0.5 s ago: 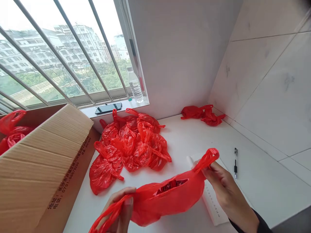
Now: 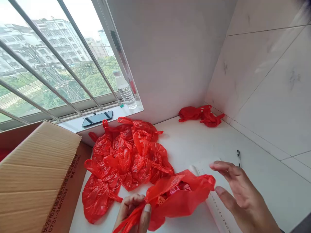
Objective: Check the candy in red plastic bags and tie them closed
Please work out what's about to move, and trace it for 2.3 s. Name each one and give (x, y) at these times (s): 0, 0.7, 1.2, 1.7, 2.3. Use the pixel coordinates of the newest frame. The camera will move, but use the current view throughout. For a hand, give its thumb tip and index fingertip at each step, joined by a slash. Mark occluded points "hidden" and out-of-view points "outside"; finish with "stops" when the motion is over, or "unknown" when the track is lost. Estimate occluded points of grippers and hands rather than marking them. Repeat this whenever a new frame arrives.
open red plastic bag of candy: (173, 219) (169, 198) (171, 201) (167, 202) (171, 199)
right hand: (221, 187)/(216, 173) (190, 186)/(178, 176) (191, 200)/(187, 202) (182, 201)/(177, 203) (197, 200)/(192, 202)

